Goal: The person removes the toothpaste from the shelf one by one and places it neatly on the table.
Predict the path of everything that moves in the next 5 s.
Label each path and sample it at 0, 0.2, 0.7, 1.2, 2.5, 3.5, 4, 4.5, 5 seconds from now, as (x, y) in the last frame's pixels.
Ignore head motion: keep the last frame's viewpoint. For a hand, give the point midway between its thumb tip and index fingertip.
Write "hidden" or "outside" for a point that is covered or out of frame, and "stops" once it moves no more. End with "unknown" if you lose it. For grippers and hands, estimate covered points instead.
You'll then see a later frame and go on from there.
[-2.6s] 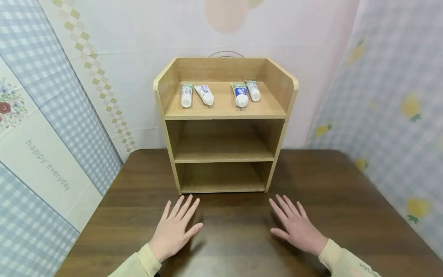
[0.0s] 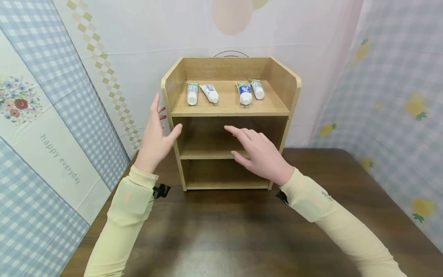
green and white toothpaste tube: (192, 93) (192, 93) (192, 93) (192, 93) (192, 86) (191, 94) (190, 100) (192, 104) (193, 105)
left hand: (171, 110) (173, 103) (174, 92) (171, 86) stops
right hand: (231, 139) (224, 133) (216, 114) (204, 103) (187, 98) (188, 103) (194, 105) (194, 107) (197, 112)

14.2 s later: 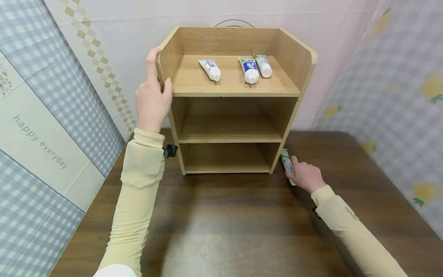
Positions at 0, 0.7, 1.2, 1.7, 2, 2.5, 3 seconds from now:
green and white toothpaste tube: (288, 165) (291, 178) stops
right hand: (291, 166) (263, 149) (250, 132) (239, 107) (236, 92) (229, 77) (220, 70)

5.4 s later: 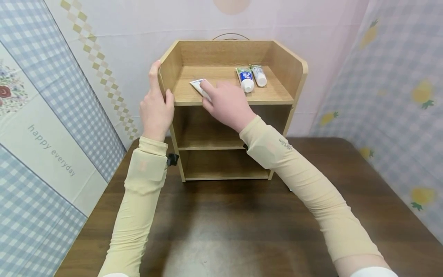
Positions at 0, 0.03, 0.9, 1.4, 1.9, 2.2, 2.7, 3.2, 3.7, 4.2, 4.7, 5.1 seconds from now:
white toothpaste tube with blue lettering: (204, 89) (204, 89) (205, 93) (207, 96) (209, 99) (211, 102) (217, 111) (221, 127) (233, 145) (249, 154) (261, 162) (268, 165)
right hand: (208, 93) (208, 94) (209, 100) (213, 105) (215, 107) (218, 108) (226, 120) (232, 137) (244, 155) (258, 163) (269, 171) (276, 174)

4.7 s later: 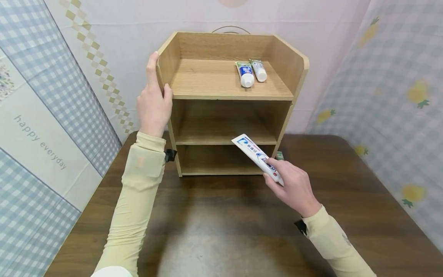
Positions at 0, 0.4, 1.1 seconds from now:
white toothpaste tube with blue lettering: (260, 158) (266, 162) (285, 172)
right hand: (268, 167) (274, 171) (292, 180)

